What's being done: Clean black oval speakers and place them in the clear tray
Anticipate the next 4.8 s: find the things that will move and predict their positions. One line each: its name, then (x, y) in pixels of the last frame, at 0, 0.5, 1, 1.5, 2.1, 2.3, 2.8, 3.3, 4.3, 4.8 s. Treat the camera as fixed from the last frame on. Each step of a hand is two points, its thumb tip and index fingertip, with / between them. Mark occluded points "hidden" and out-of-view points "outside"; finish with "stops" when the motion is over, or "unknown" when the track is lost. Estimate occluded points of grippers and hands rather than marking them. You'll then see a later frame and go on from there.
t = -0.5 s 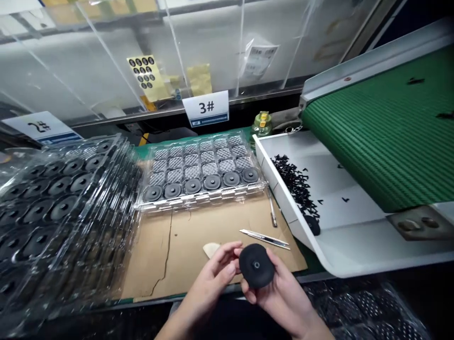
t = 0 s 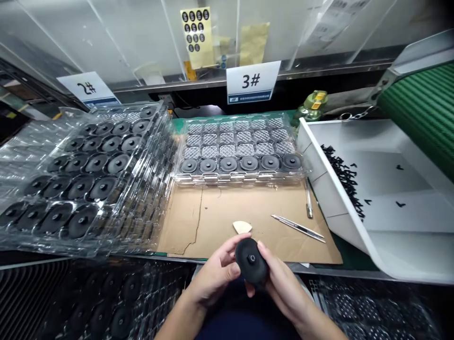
black oval speaker: (251, 260) (191, 250) (205, 262) (236, 269) (257, 287) (243, 281) (211, 270) (191, 259) (229, 282) (227, 277)
cream wedge-shaped sponge: (242, 227) (237, 230) (196, 248) (236, 261) (250, 261) (222, 284) (254, 217) (241, 247) (231, 265) (256, 233)
left hand: (244, 267)/(250, 237) (181, 258)/(187, 235) (191, 266)/(205, 234) (236, 290)/(240, 236) (262, 299)/(266, 259) unknown
right hand: (256, 242)/(239, 262) (234, 234)/(235, 226) (209, 251)/(198, 239) (246, 268)/(230, 258) (262, 268)/(241, 265) (252, 283)/(229, 275) (247, 220)/(243, 214) (240, 246)/(239, 241) (249, 296)/(229, 279) (262, 245)/(247, 236)

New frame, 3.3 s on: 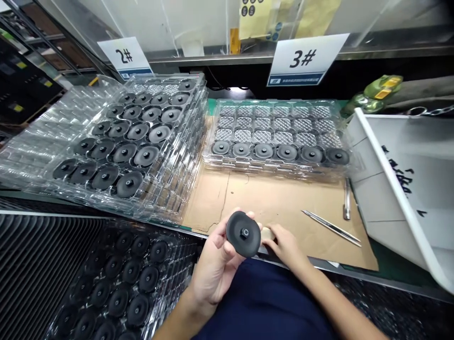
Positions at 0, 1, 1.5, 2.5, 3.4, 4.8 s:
black oval speaker: (243, 233) (294, 262) (290, 257) (283, 248) (279, 243) (263, 258)
cream wedge-shaped sponge: (267, 234) (297, 246) (311, 221) (288, 251) (260, 234) (306, 237)
left hand: (233, 245)/(239, 212) (292, 266)/(289, 229) unknown
right hand: (267, 233)/(265, 228) (332, 279)/(303, 258) (325, 233)/(305, 222) (325, 261)/(310, 240) (302, 268)/(277, 246) (312, 249)/(296, 225)

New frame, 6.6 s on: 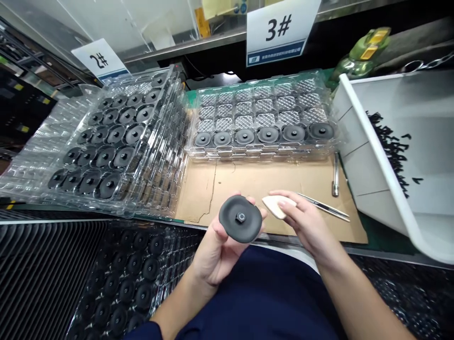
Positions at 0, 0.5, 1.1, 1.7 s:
black oval speaker: (240, 218) (241, 228) (245, 212) (313, 99)
cream wedge-shaped sponge: (277, 205) (260, 207) stops
left hand: (221, 221)/(238, 197) (252, 246)/(207, 189) (239, 207)/(240, 212) (315, 94)/(306, 99)
right hand: (275, 204)/(265, 199) (267, 223)/(260, 206) (265, 220)/(255, 222) (294, 210)/(282, 206)

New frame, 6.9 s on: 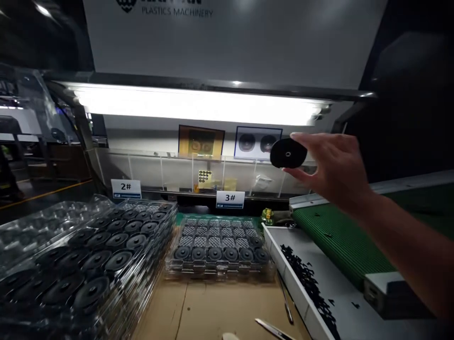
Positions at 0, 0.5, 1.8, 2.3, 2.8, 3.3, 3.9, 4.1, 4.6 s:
black oval speaker: (288, 154) (257, 213) (199, 323) (224, 319) (243, 331) outside (215, 328) (207, 323) (214, 322)
cream wedge-shaped sponge: (230, 336) hidden (218, 292) (230, 323) (239, 293) (221, 307) (221, 296) (248, 337) outside
right hand: (287, 166)/(295, 136) (262, 226)/(256, 195) (218, 305)/(214, 290) (236, 332)/(224, 311) (248, 321)/(239, 297) (227, 318)/(214, 316) (223, 300)/(215, 297) (243, 329)/(241, 329) outside

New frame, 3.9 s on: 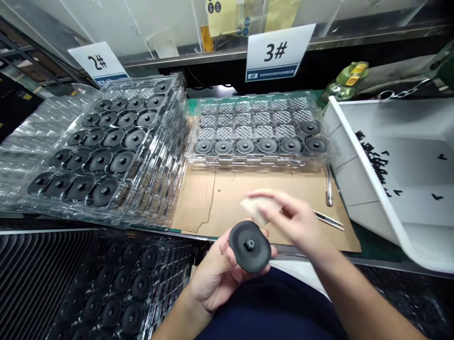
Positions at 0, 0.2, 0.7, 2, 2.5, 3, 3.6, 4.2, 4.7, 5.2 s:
black oval speaker: (250, 246) (237, 230) (246, 224) (275, 233) (295, 248) (260, 237) (247, 255) (233, 228) (232, 226) (246, 229)
cream wedge-shaped sponge: (258, 208) (280, 218) (260, 225) (283, 259) (289, 210) (276, 256) (221, 239) (272, 210) (247, 240) (286, 219)
left hand: (246, 257)/(254, 227) (226, 234)/(231, 211) (234, 219)/(242, 207) (278, 244)/(268, 206) (301, 266)/(283, 212) (260, 240)/(256, 208) (237, 246)/(250, 219) (244, 254)/(221, 210) (245, 250)/(219, 209) (252, 242)/(236, 206)
right hand: (260, 211)/(247, 203) (275, 213)/(271, 209) (260, 222)/(255, 218) (297, 257)/(280, 237) (297, 238)/(280, 215) (293, 264)/(273, 245) (249, 238)/(227, 237) (265, 212)/(259, 203) (258, 237)/(241, 229) (286, 227)/(276, 208)

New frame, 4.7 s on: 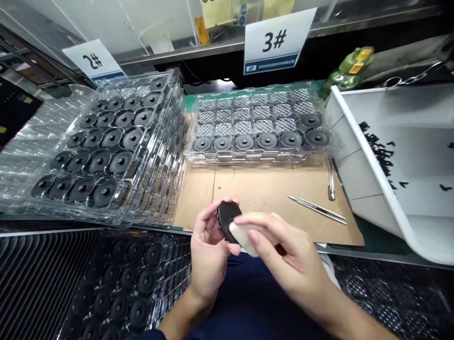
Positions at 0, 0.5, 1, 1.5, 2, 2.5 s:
black oval speaker: (231, 222) (245, 225) (246, 235) (251, 258) (233, 238) (239, 228)
cream wedge-shaped sponge: (245, 236) (285, 214) (267, 256) (258, 208) (253, 182) (253, 182)
left hand: (243, 245)/(217, 205) (250, 238)/(234, 202) (253, 247)/(241, 205) (251, 241)/(266, 242) (208, 226)/(244, 219) (253, 249)/(209, 201)
right hand: (257, 233)/(239, 225) (285, 223)/(274, 203) (273, 259)/(253, 252) (263, 239)/(240, 234) (273, 204)/(276, 187) (303, 203)/(310, 192)

